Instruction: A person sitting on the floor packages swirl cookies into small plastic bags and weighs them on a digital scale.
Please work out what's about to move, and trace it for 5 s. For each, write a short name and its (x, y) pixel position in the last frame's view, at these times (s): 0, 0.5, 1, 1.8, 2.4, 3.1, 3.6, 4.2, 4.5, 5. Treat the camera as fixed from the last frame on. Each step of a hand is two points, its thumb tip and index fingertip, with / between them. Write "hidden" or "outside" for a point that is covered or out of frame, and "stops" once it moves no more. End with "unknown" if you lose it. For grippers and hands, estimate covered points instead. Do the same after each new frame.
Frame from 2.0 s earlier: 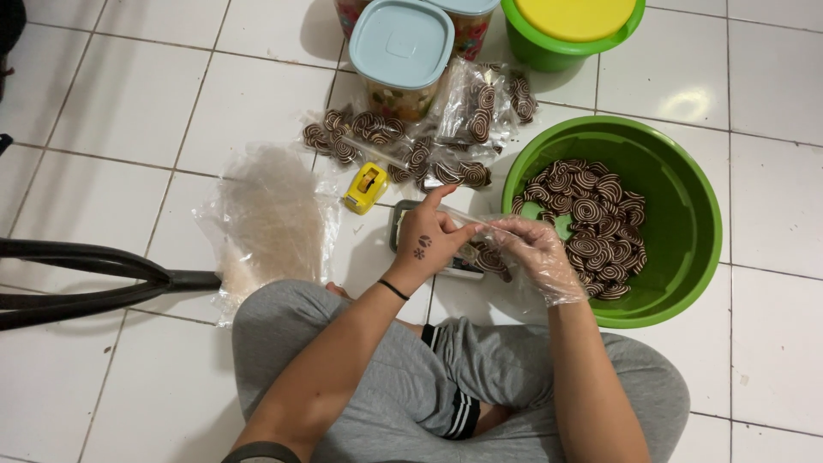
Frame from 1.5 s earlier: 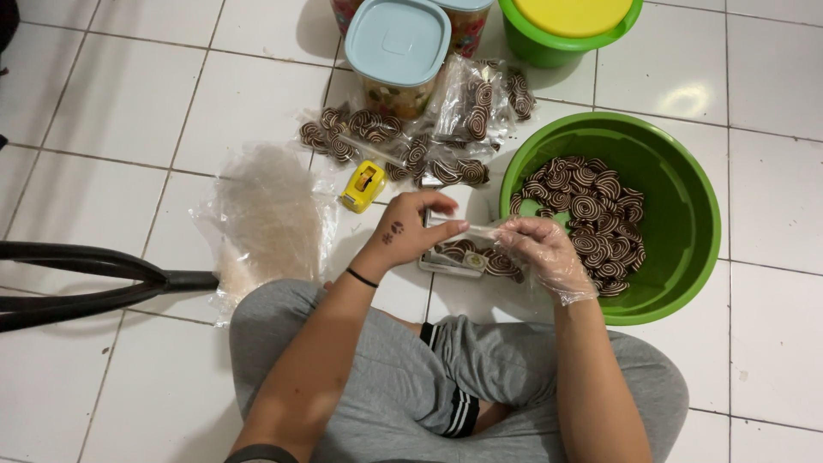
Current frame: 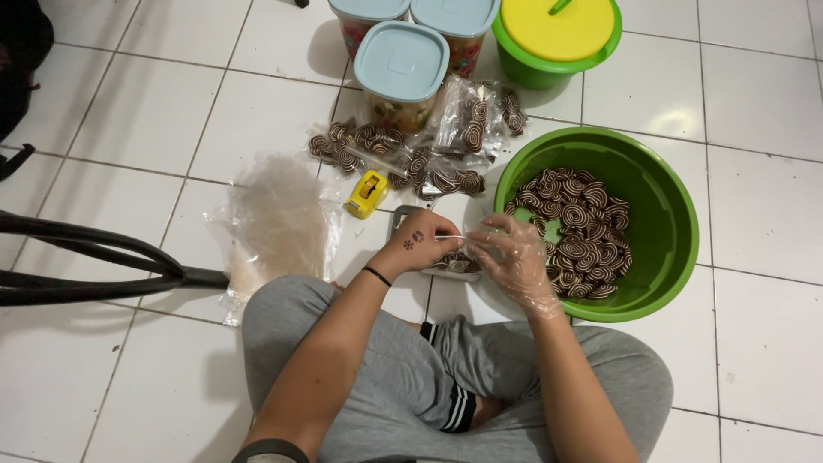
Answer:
labeled bag of swirl cookies: (458, 260) (456, 267) (459, 263) (457, 260) (450, 258) (452, 111) (439, 103) (443, 103) (451, 106) (454, 102)
left hand: (456, 244)/(459, 246) (456, 249)/(457, 250) (451, 241)/(452, 243) (443, 234)/(447, 242) (442, 224)/(444, 212) (432, 199)/(429, 185) (434, 202)/(429, 186) stops
right hand: (471, 249)/(472, 240) (472, 260)/(472, 260) (477, 251)/(475, 256) (481, 248)/(478, 254) (473, 251)/(472, 249) (461, 118)/(469, 124) (426, 126)/(457, 90) (436, 122)/(466, 104) (461, 131)/(468, 123) (479, 94)/(476, 94)

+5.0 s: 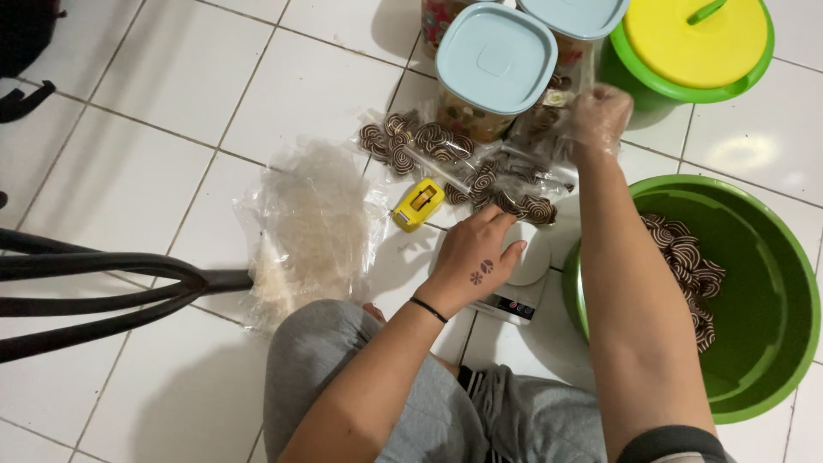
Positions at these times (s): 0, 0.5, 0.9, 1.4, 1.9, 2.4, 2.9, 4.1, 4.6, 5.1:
labeled bag of swirl cookies: (556, 109) (558, 111) (566, 104) (571, 118) stops
clear plastic bag: hidden hidden hidden hidden (322, 223) (321, 226) (384, 227) (540, 293) (584, 285) (580, 272)
left hand: (518, 245)/(510, 225) (519, 243)/(511, 225) (520, 244)/(514, 225) (433, 240)/(427, 222) (321, 263)/(300, 245) (298, 249)/(277, 239) (344, 210)/(349, 193) (544, 264)/(509, 245) (527, 272)/(529, 266) (522, 265)/(516, 269)
right hand: (580, 100)/(575, 98) (541, 111)/(551, 112) (516, 113)/(527, 95) (434, 232)/(427, 214) (347, 277)/(336, 235) (344, 244)/(337, 238) (433, 260)/(435, 229) (597, 304)/(600, 311) (649, 311)/(661, 301) (642, 311)/(647, 315)

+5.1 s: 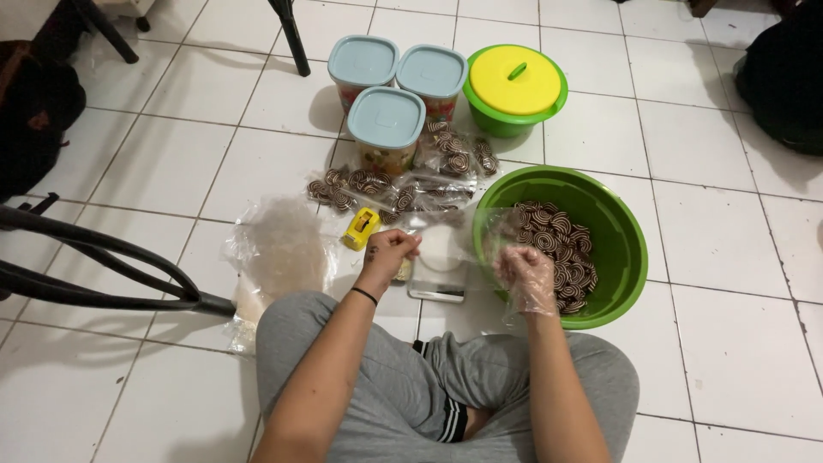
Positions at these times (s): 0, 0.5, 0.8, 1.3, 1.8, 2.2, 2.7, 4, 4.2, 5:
clear plastic bag: (463, 238) (441, 263) (444, 267) (453, 282) (443, 267) (430, 246) (429, 242) (440, 267) (439, 267) (446, 257)
left hand: (419, 238)/(416, 243) (442, 263)/(441, 279) (444, 259)/(436, 272) (443, 268)/(424, 278) (428, 264)/(418, 276) (432, 256)/(418, 270) (435, 257)/(425, 276) (436, 254)/(441, 254) stops
right hand: (506, 250)/(511, 253) (442, 281)/(449, 285) (433, 286)/(441, 270) (457, 269)/(462, 261) (451, 280)/(447, 273) (434, 283)/(434, 279) (445, 272)/(438, 257) (448, 265)/(451, 244) (441, 260)/(439, 251) (433, 270)/(439, 245)

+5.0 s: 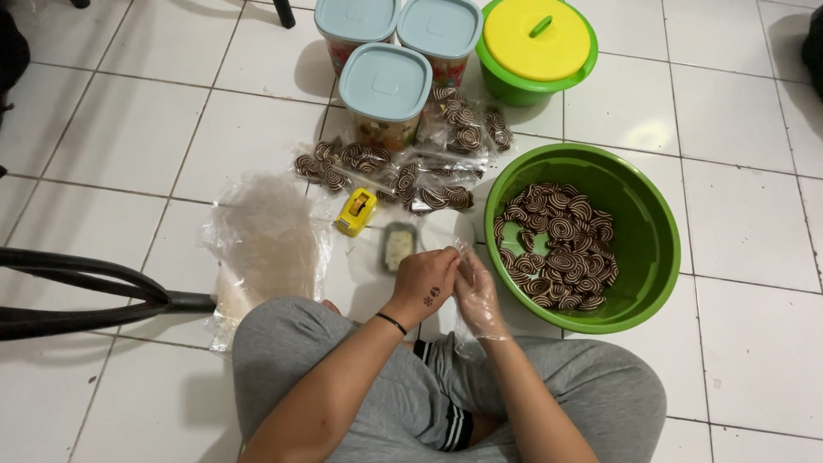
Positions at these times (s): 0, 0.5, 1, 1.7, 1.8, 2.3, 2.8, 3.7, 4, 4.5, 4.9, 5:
clear plastic bag: (463, 260) (452, 243) (460, 253) (463, 270) (464, 270) (473, 263) (468, 247) (461, 247) stops
left hand: (453, 259)/(455, 264) (485, 290)/(483, 292) (491, 312)/(492, 312) (445, 234)/(454, 238) (448, 236)/(455, 243) (425, 238)/(437, 245) (434, 241)/(438, 243) (455, 244)/(448, 260) (453, 249)/(447, 265) (443, 240)/(436, 255) stops
right hand: (448, 275)/(455, 244) (475, 267)/(469, 237) (477, 261)/(477, 237) (475, 254)/(458, 241) (465, 257)/(448, 242) (486, 319)/(493, 307) (498, 272)/(491, 264) (464, 269)/(460, 245) (472, 272)/(479, 268) (473, 261)/(463, 238) (458, 305)/(452, 292) (456, 303)/(457, 295)

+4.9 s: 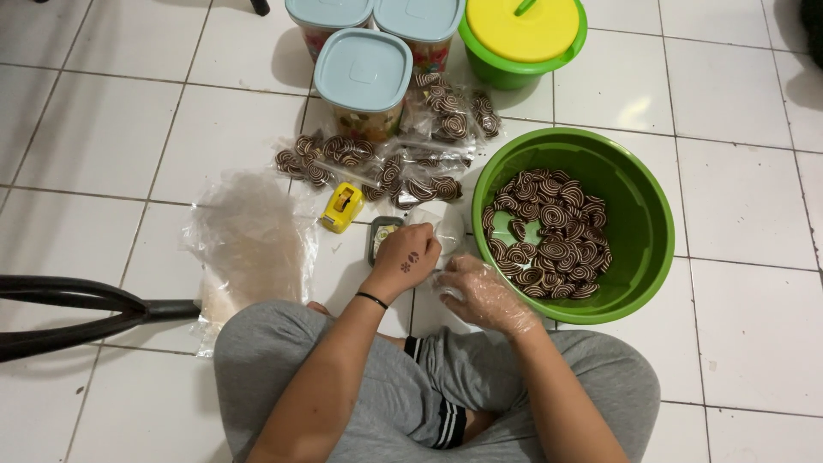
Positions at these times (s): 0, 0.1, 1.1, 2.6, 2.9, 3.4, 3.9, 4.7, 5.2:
clear plastic bag: (446, 247) (448, 248) (455, 237) (462, 250) (449, 238) (466, 248) (473, 256) (461, 246) (459, 249)
handful of swirl cookies: hidden hidden hidden hidden hidden hidden hidden (534, 240) (509, 244)
left hand: (429, 237)/(422, 253) (428, 238)/(420, 253) (432, 241)/(427, 257) (433, 246)/(441, 244) (426, 240)/(430, 240) stops
right hand: (447, 301)/(440, 288) (445, 299)/(445, 291) (473, 244)/(485, 239) (490, 245)/(483, 219) (508, 242)/(553, 213) (511, 269)/(525, 241) (528, 261)/(523, 264) (512, 263)/(519, 246) (504, 267)/(500, 238)

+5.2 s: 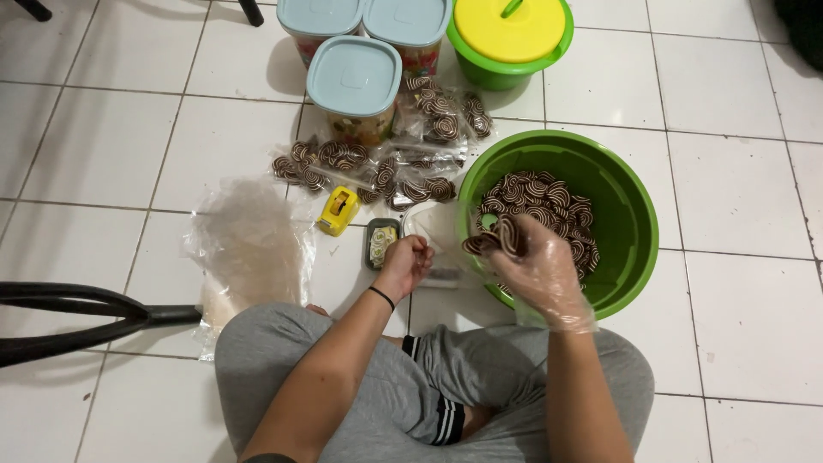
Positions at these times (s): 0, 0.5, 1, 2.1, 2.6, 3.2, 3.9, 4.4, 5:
clear plastic bag: (453, 247) (450, 248) (448, 239) (453, 241) (450, 244) (454, 245) (455, 245) (429, 218) (461, 218)
handful of swirl cookies: (496, 238) (487, 239) (455, 228) (416, 246) (418, 251) (417, 252) (424, 252) (415, 245) (420, 233)
handful of swirl cookies: hidden hidden hidden hidden hidden (511, 232) (471, 217) (412, 227) (445, 242)
left hand: (420, 245)/(422, 241) (429, 229)/(425, 230) (431, 228)/(432, 225) (405, 218)/(419, 231) (402, 218)/(419, 243) (400, 219)/(420, 240) (410, 217)/(427, 237) (391, 211)/(417, 224) (439, 241)/(435, 224)
right hand: (491, 261)/(488, 233) (463, 238)/(478, 250) (430, 277)/(443, 226) (504, 237)/(504, 220) (490, 263)/(491, 261) (507, 247)/(510, 240) (478, 219)/(471, 223) (435, 242)/(474, 185) (453, 242)/(462, 220)

